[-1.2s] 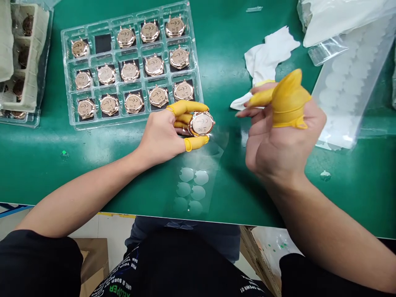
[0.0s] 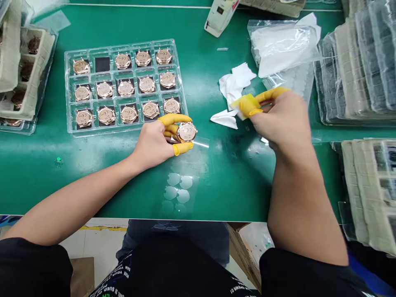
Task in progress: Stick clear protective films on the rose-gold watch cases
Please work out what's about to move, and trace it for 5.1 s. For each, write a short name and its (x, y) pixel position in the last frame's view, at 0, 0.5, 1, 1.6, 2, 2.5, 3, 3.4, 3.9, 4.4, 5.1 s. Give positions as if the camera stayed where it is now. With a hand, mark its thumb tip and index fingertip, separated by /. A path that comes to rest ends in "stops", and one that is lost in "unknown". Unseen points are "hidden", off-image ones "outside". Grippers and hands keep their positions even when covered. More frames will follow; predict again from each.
rose-gold watch case: (186, 131) (186, 133) (187, 131) (137, 60) (117, 64) (99, 67) stops
rose-gold watch case: (81, 66) (81, 66) (81, 66) (81, 66) (81, 66) (113, 49) (187, 137) (185, 130) (186, 131) (182, 131) (185, 132)
small yellow and white pad: (243, 107) (195, 136) (208, 121) (216, 118) stops
small white wiping cloth: (225, 119) (225, 119) (225, 119) (225, 119) (225, 119) (225, 119) (225, 119) (225, 119) (262, 96) (186, 129) (207, 128)
metal tweezers: (197, 144) (174, 142) (178, 142) (184, 142) (192, 153) (193, 150) (196, 145) (199, 140) (197, 145) (171, 141) (171, 140)
left hand: (191, 148)/(190, 122) (189, 151)/(193, 128) (191, 148)/(191, 123) (195, 149)/(195, 131) (188, 149)/(185, 146) (192, 145)/(191, 135) (192, 152)/(192, 129) (191, 146)/(188, 121) stops
right hand: (239, 111)/(249, 106) (196, 132)/(190, 142) (212, 113)/(211, 101) (143, 58)/(140, 52) (95, 70)/(94, 68) (97, 65)/(107, 31) (172, 141)/(182, 120) (230, 113)/(232, 105) (257, 94)/(258, 91) (189, 133)/(185, 132) (188, 131)/(188, 130)

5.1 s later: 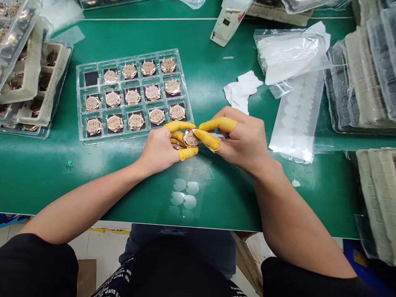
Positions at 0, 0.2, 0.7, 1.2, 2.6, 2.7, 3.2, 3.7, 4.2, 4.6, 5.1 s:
rose-gold watch case: (191, 139) (191, 142) (192, 138) (188, 128) (201, 154) (203, 159) (197, 144) stops
small white wiping cloth: (213, 136) (212, 138) (216, 133) hidden (233, 111) (233, 111) (225, 121) (227, 115) (227, 115) (227, 115) (223, 118)
metal tweezers: (177, 146) (179, 148) (178, 146) (205, 121) (216, 155) (218, 158) (207, 155) (180, 148) (182, 148) (182, 148) (203, 155)
left hand: (196, 154)/(196, 130) (197, 156)/(197, 132) (198, 154)/(195, 129) (197, 147)/(187, 116) (199, 168)/(208, 145) (199, 170)/(209, 150) (200, 162)/(201, 136) (198, 159)/(200, 133) stops
right hand: (194, 139)/(194, 137) (194, 139)/(195, 138) (200, 128)/(201, 127) (202, 137)/(196, 121) (200, 145)/(198, 132) (202, 144)/(203, 135) (216, 119)/(222, 121) (197, 140)/(201, 142) (197, 138)/(199, 140) (199, 138)/(201, 139) (225, 122)/(229, 112)

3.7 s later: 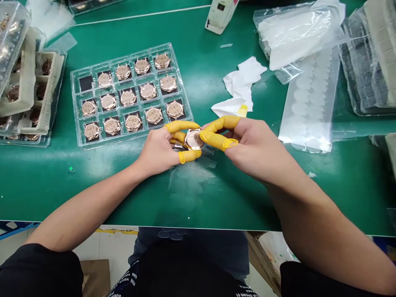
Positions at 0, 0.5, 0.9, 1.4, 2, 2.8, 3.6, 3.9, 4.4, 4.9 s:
rose-gold watch case: (194, 139) (194, 139) (194, 139) (196, 139) (195, 139) (191, 138) (193, 138) (190, 141) (78, 90) (75, 86)
clear plastic tray of watch cases: (129, 97) (129, 97) (129, 97) (129, 97) (129, 97) (129, 97) (129, 97) (129, 97) (129, 97) (124, 104)
small yellow and white pad: (243, 110) (243, 110) (243, 110) (243, 110) (244, 111) (211, 129) (223, 128) (212, 113) stops
metal tweezers: (179, 147) (182, 146) (182, 147) (205, 153) (205, 153) (179, 147) (202, 150) (201, 152) (198, 155) (203, 154)
left hand: (200, 157)/(200, 129) (201, 157)/(200, 129) (202, 156)/(201, 130) (200, 156)/(200, 130) (200, 156)/(199, 130) (200, 155)/(198, 128) (198, 156)/(199, 130) (198, 153)/(200, 127) (193, 154)/(186, 153) (198, 152)/(199, 139)
right hand: (195, 137)/(200, 138) (196, 135)/(199, 136) (198, 135)/(200, 136) (227, 115)/(231, 104) (249, 124)/(248, 113) (205, 130)/(198, 129) (221, 132)/(210, 120) (196, 138)/(197, 120) (84, 85)/(85, 83) (166, 99)/(175, 95)

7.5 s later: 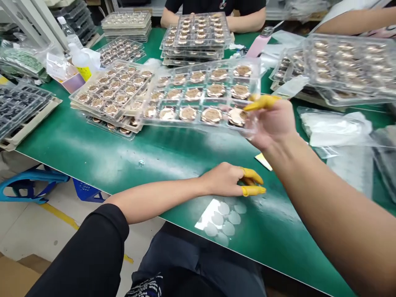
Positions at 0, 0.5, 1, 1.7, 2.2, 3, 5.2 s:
rose-gold watch case: (237, 117) (234, 154) (236, 154) (236, 154) (236, 154) (243, 154) (257, 170)
clear plastic tray of watch cases: (201, 95) (201, 129) (215, 124) stops
metal tweezers: (247, 183) (256, 173) (267, 160) (271, 167) (269, 184) (265, 189) (258, 181)
left hand: (263, 195)/(260, 188) (243, 199)/(255, 212) (257, 172)/(262, 171) (267, 195)/(279, 189) (270, 188)/(261, 193) (266, 196)/(258, 194) (256, 188)/(252, 164)
right hand: (238, 98)/(237, 102) (242, 148)/(247, 144) (258, 171)/(263, 152) (265, 181)/(260, 158) (266, 160)/(260, 153) (250, 149)/(251, 148) (329, 147)/(332, 143)

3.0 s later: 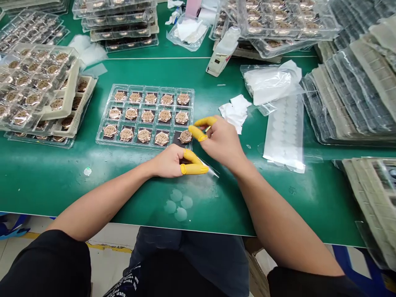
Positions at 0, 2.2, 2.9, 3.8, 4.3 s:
rose-gold watch case: (186, 136) (195, 151) (194, 150) (195, 152) (195, 154)
small white wiping cloth: hidden (245, 125) (248, 110) (220, 116) hidden
metal tweezers: (207, 167) (203, 160) (203, 159) (203, 161) (184, 158)
left hand: (206, 176)/(204, 173) (201, 168)/(197, 143) (198, 166)/(197, 143) (198, 167)/(200, 146) (198, 167)/(200, 148)
right hand: (194, 128)/(196, 126) (261, 107)/(263, 102) (261, 104)/(264, 98) (214, 117)/(214, 117) unknown

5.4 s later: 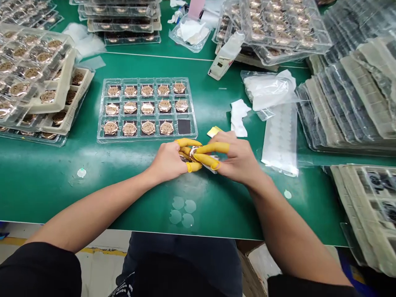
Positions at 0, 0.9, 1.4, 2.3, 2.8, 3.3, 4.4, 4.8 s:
rose-gold watch case: (194, 153) (197, 153) (197, 153) (205, 163) (202, 157) (201, 156) stops
small white wiping cloth: (209, 167) (218, 156) (219, 154) (219, 137) stops
metal tweezers: hidden (186, 159) (185, 159) (205, 154) (219, 151) (213, 153) hidden hidden
round clear protective film: hidden hidden hidden hidden (219, 153) (210, 154) (200, 155) (200, 155)
left hand: (201, 167)/(201, 147) (200, 167)/(202, 147) (201, 168)/(202, 149) (203, 170)/(211, 156) (203, 170)/(204, 149) stops
right hand: (200, 157)/(202, 157) (201, 155)/(202, 155) (202, 154)/(204, 154) (210, 158)/(207, 145) (219, 158)/(219, 149) (215, 156)/(218, 154) (201, 156)/(204, 156) (201, 154)/(203, 155)

